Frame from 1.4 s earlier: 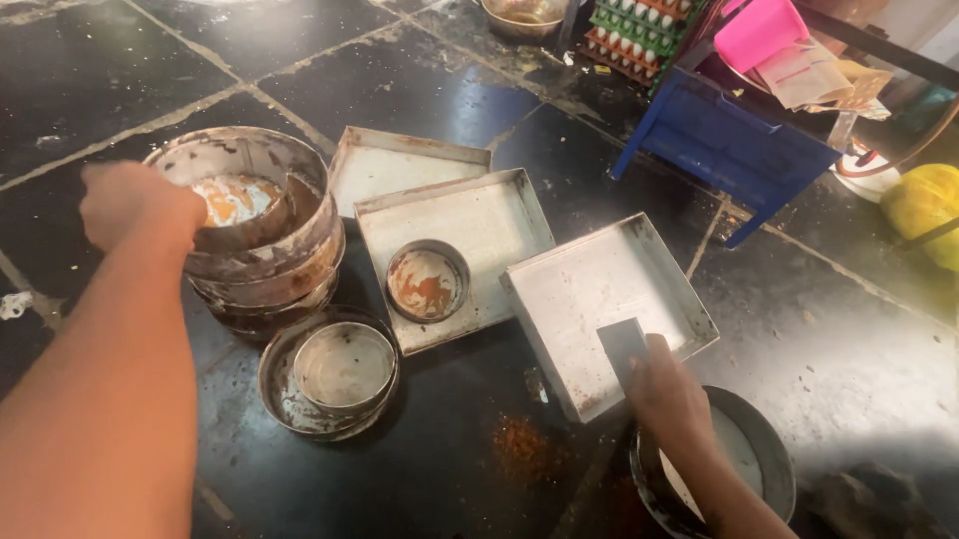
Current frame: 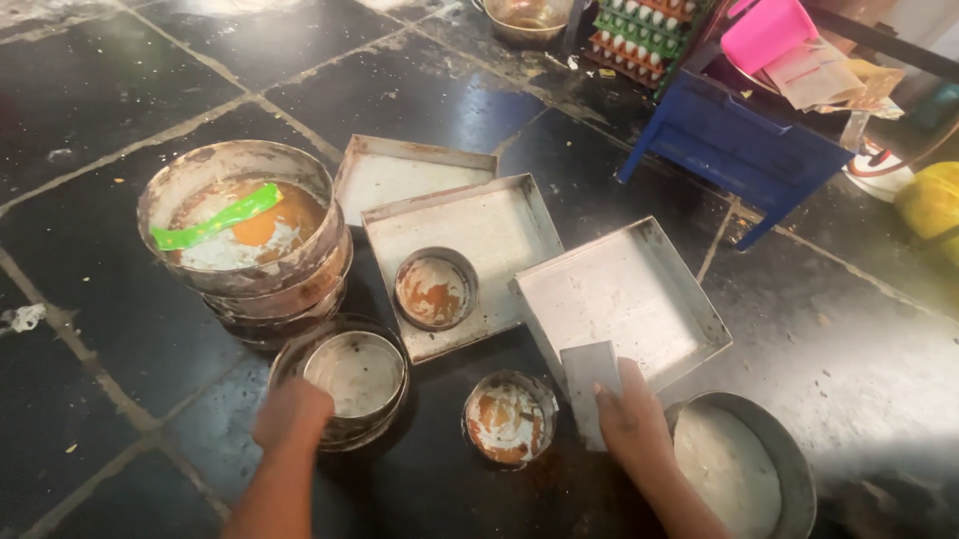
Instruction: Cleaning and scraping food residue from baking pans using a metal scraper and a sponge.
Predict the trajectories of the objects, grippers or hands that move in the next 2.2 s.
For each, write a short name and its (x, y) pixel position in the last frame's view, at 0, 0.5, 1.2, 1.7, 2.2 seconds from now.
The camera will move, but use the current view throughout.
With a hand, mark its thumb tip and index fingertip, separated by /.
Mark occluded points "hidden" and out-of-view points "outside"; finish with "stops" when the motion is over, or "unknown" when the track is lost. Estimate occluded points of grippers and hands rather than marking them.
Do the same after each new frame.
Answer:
metal scraper: (592, 389) (593, 378) (616, 363) (634, 351) (613, 289)
large round pan with orange residue: (237, 214) (231, 227) (577, 406) (569, 336) (566, 342)
green plastic strip: (219, 220) (204, 218) (414, 329) (574, 412) (628, 418)
left hand: (314, 377)/(297, 389) (216, 277)/(179, 275) (549, 375)/(539, 334) (543, 316)/(529, 268) (530, 338)/(533, 305)
right hand: (600, 385)/(611, 365) (603, 376)/(613, 355) (627, 376)/(634, 366) (633, 359)/(637, 341) (604, 301)/(637, 284)

